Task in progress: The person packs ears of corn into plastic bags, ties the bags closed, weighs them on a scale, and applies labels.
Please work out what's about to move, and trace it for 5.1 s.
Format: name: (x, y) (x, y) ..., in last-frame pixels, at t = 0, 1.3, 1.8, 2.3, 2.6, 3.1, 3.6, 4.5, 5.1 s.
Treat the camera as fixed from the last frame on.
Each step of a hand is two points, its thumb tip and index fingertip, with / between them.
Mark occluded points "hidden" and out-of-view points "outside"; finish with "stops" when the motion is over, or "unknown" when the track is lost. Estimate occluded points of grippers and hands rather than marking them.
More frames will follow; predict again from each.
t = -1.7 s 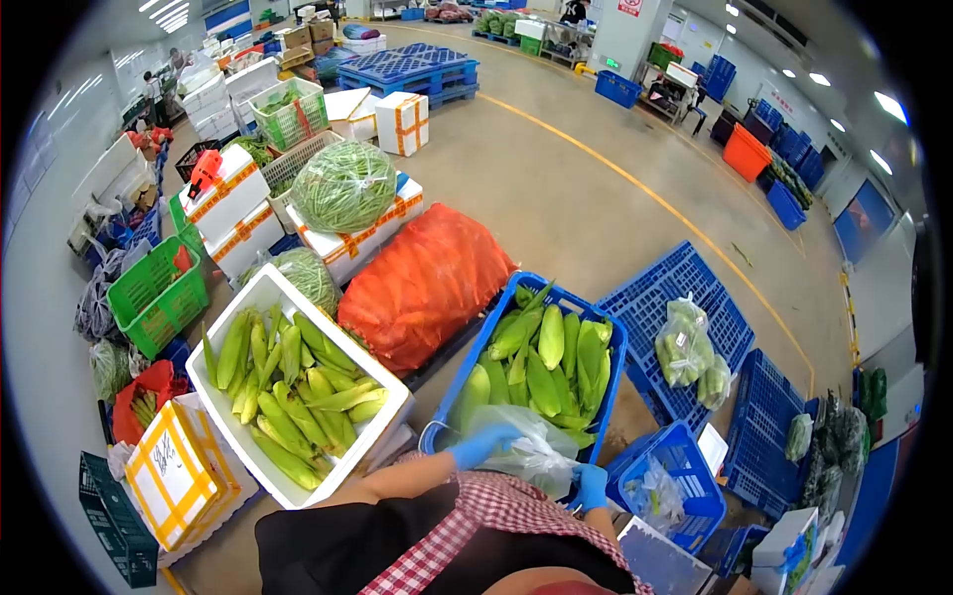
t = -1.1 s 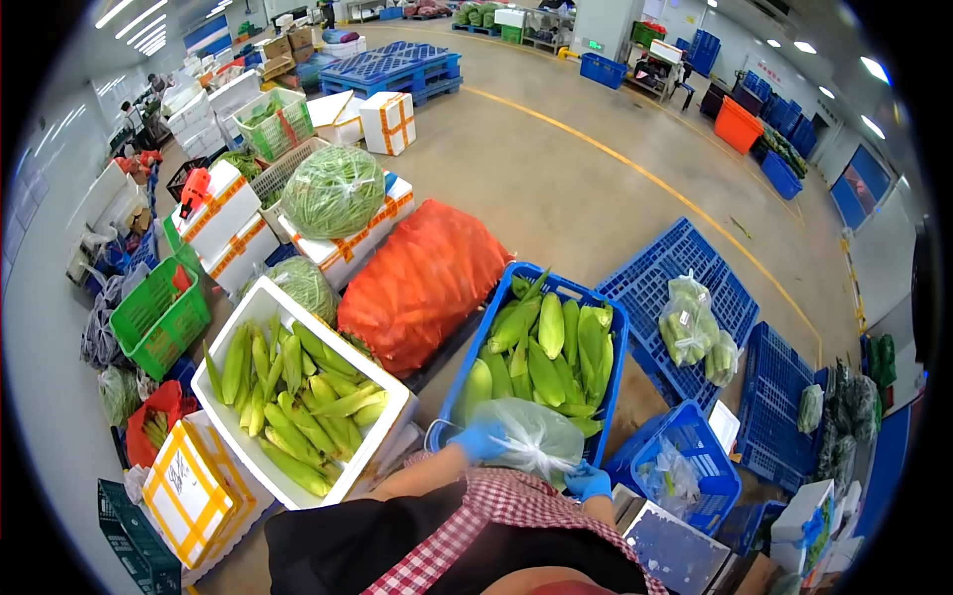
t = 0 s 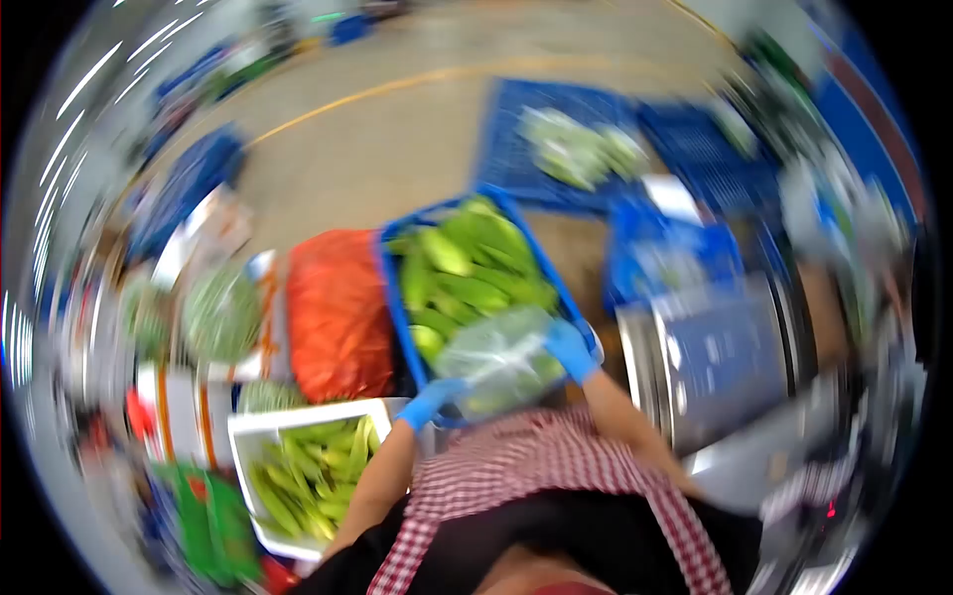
knotted clear bag of corn: (499, 361) (520, 352) (520, 352) (520, 352) (520, 352) (520, 352) (520, 352) (520, 352) (498, 355)
long strip of red-edged labels: hidden (763, 498) (757, 498) (773, 497) (791, 489) (794, 486) (794, 483) (771, 514) (771, 514)
single barcode label: hidden (722, 533) (731, 528) hidden hidden hidden hidden (460, 339) (466, 331)
left hand: (462, 386)/(467, 385) (734, 524)/(749, 517) (735, 521)/(740, 518) (724, 517)/(726, 514) (736, 513)/(744, 507) (731, 514)/(734, 510) (743, 505)/(744, 502) (455, 344)/(440, 345) (430, 347)/(437, 345)
right hand: (542, 338)/(538, 328) (739, 529)/(736, 525) (746, 526)/(740, 522) (747, 527)/(739, 523) (744, 502)/(735, 505) (742, 492)/(735, 495) (742, 509)/(738, 510) (747, 415)/(751, 406) (516, 339)/(519, 333)

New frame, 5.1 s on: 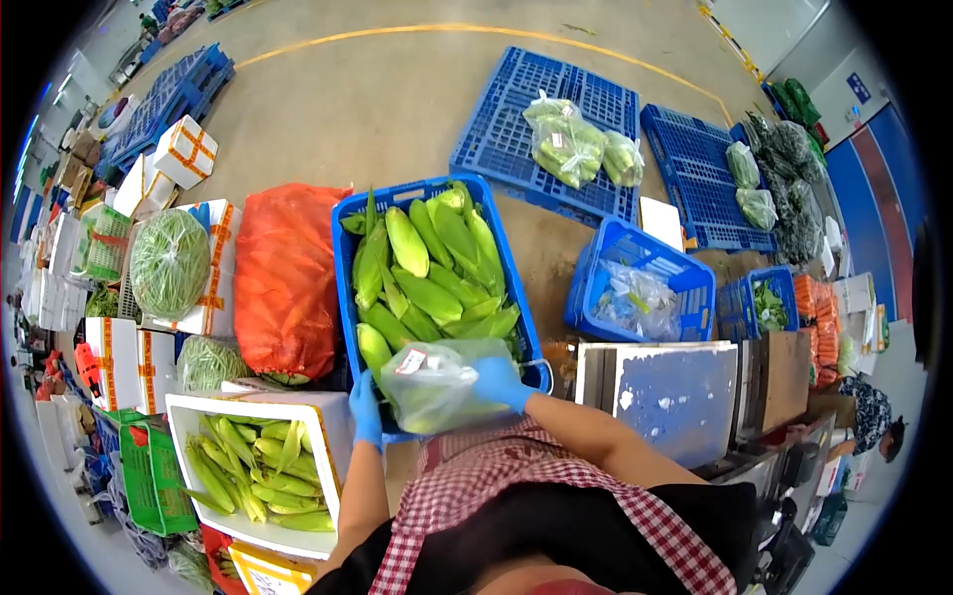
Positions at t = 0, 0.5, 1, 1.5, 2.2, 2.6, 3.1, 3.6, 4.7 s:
knotted clear bag of corn: (444, 384) (593, 127) (567, 149) stops
clear plastic bag: hidden hidden hidden hidden hidden hidden (540, 589) (505, 465) (452, 361)
left hand: (370, 376)/(378, 371) (388, 454)/(394, 450) (454, 376)/(453, 374) (529, 488)/(527, 487) (546, 583)/(541, 579) outside/(540, 590) (518, 577)/(536, 570) (505, 480)/(514, 451) (366, 416)/(340, 408)
right hand: (465, 382)/(469, 373) (624, 100)/(632, 98) (595, 468)/(589, 471) outside outside outside outside (555, 482)/(552, 478) (517, 278)/(505, 279)

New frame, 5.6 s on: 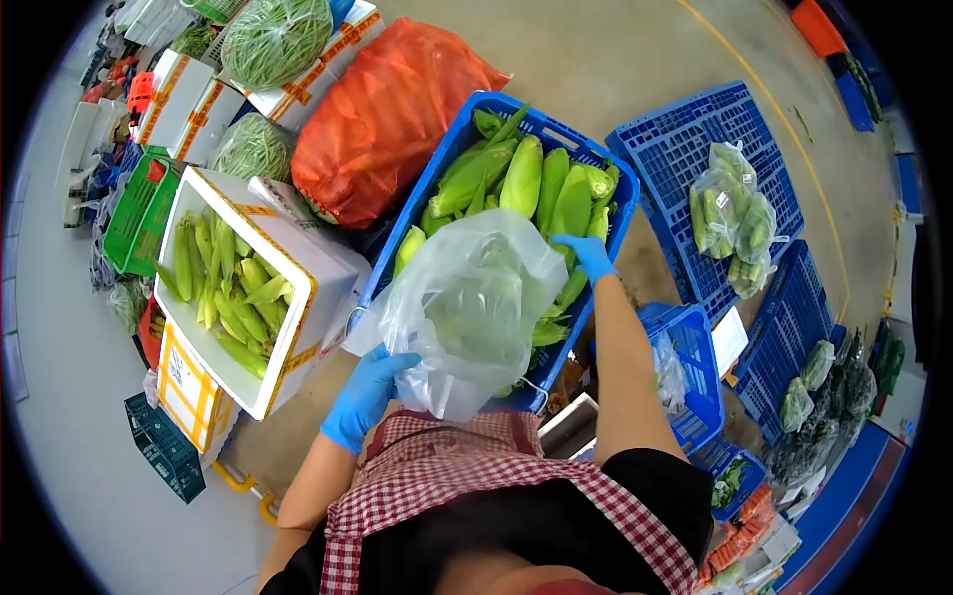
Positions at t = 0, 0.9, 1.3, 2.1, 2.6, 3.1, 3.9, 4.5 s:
clear plastic bag: (469, 309) (450, 325) (433, 314) (415, 333) (400, 317) (419, 304) (399, 287) (406, 293)
green ear of corn: (578, 275) (453, 315) (434, 316) hidden hidden hidden hidden hidden
pale green ear of corn: (521, 177) (521, 175) (538, 196) hidden hidden hidden hidden hidden
pale green ear of corn: (408, 250) (408, 250) (408, 250) (408, 259) (445, 363) (454, 312) (436, 284) (437, 294)
green ear of corn: (570, 205) (570, 205) (570, 205) (570, 205) (570, 205) (553, 185) (434, 326) (439, 343)
green ear of corn: (474, 177) (474, 177) (474, 177) (474, 177) (474, 177) (474, 177) (466, 183) (503, 183)
left hand: (413, 358)/(419, 338) (383, 377)/(387, 380) (381, 368)/(395, 346) (382, 422)/(393, 428) (351, 391)/(374, 363) (352, 403)/(360, 352) (347, 383)/(370, 330) (358, 378)/(387, 353)
right hand: (558, 236)/(569, 236) (502, 181)/(537, 162) (531, 225)/(516, 209) (386, 267)/(418, 261) (453, 357)/(429, 309) (533, 204)/(552, 200) (466, 159)/(486, 154) (511, 195)/(499, 165)

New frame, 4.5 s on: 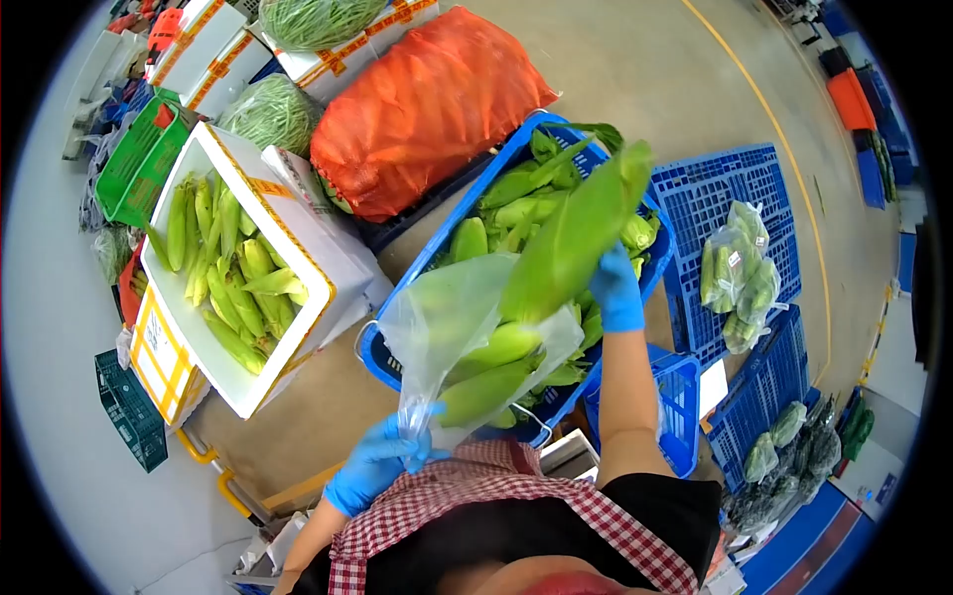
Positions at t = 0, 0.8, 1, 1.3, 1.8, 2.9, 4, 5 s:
clear plastic bag: (474, 350) (466, 333) (469, 331) (470, 333) (484, 323) (562, 541) (554, 511) (550, 507)
green ear of corn: (484, 393) (508, 339) (510, 338) (500, 347) hidden hidden hidden hidden
green ear of corn: (578, 234) (483, 312) (480, 313) (470, 320) (462, 345) (567, 594) hidden hidden
green ear of corn: (639, 232) (619, 219) (625, 233) (638, 250) (502, 392) hidden hidden hidden
left hand: (415, 442)/(440, 409) (393, 435)/(413, 385) (391, 431)/(411, 376) (399, 429)/(410, 361) (377, 452)/(399, 384) outside (559, 554)/(555, 552) (545, 574)/(550, 554)
right hand: (598, 259)/(584, 217) (614, 230)/(634, 212) (617, 235)/(630, 239) (659, 300)/(641, 275) (568, 350)/(576, 322) outside (514, 576)/(513, 584) (514, 564)/(514, 574)

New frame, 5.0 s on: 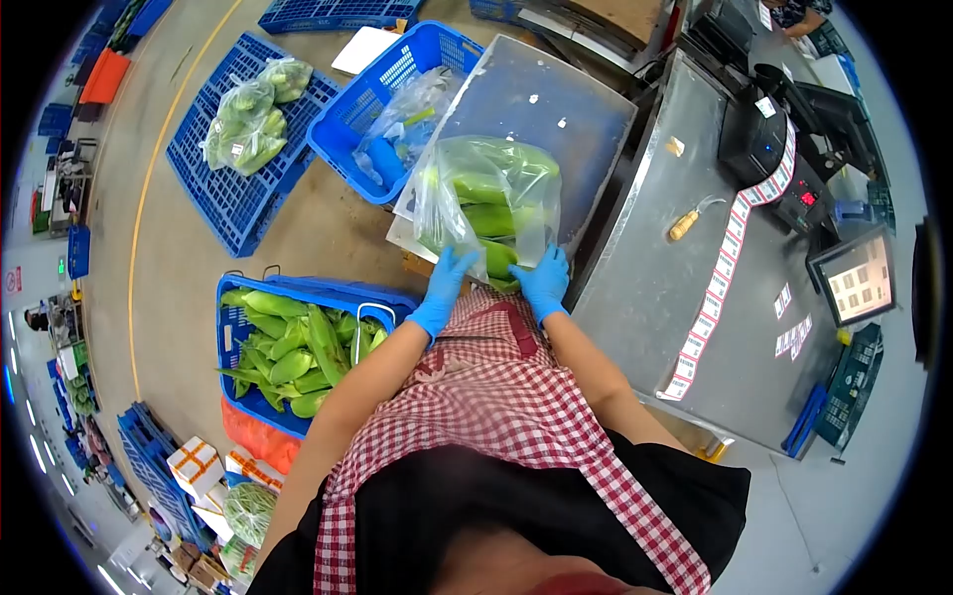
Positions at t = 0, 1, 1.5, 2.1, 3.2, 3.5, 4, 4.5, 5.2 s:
clear plastic bag: (488, 205) (486, 183) (498, 186) (497, 182) (497, 182) (497, 182) (492, 189) (497, 204) (495, 203)
green ear of corn: hidden (456, 168) (465, 176) (425, 284) hidden hidden hidden hidden hidden
green ear of corn: hidden hidden hidden hidden (296, 325) (462, 235) (499, 192) (503, 202) (491, 205)
left hand: (471, 254)/(462, 244) (397, 165)/(407, 161) (404, 181)/(415, 182) (393, 345)/(408, 324) (314, 361)/(291, 335) (411, 285)/(368, 215) (410, 199)/(413, 185) (442, 223)/(448, 216) (450, 238)/(457, 244)
right hand: (520, 266)/(552, 246) (556, 120)/(579, 99) (472, 184)/(493, 169) (475, 295)/(481, 282) (392, 365)/(407, 323) (421, 291)/(450, 228) (495, 199)/(488, 168) (556, 238)/(615, 207) (507, 240)/(509, 240)

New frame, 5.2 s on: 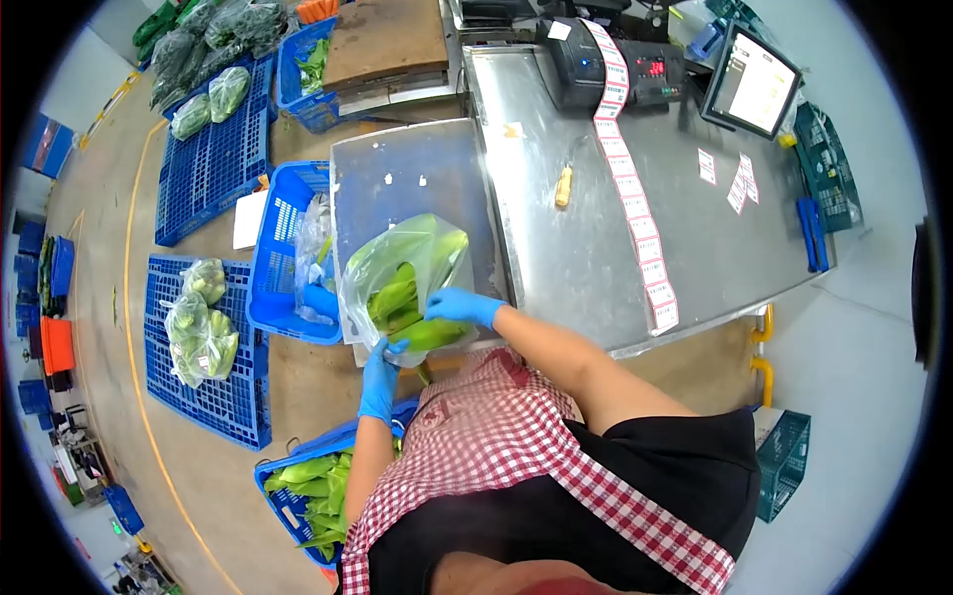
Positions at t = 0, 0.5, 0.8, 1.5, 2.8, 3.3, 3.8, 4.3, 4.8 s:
long strip of red-edged labels: (625, 178) (625, 178) (625, 178) (625, 178) (625, 178) (625, 178) (625, 205) (591, 196) (590, 188)
left hand: (383, 340)/(392, 341) (366, 277)/(367, 245) (389, 262)/(387, 245) (369, 276)/(374, 279) (412, 287)/(411, 298) (360, 305)/(356, 294) (491, 306)/(492, 286) (569, 294)/(572, 280) (566, 288)/(566, 281)
right hand: (423, 313)/(429, 310) (400, 304)/(398, 294) (375, 258)/(378, 252) (435, 231)/(434, 233) (410, 237)/(415, 234) (446, 240)/(441, 210) (632, 285)/(631, 284) (589, 266)/(578, 270) (587, 265)/(577, 269)

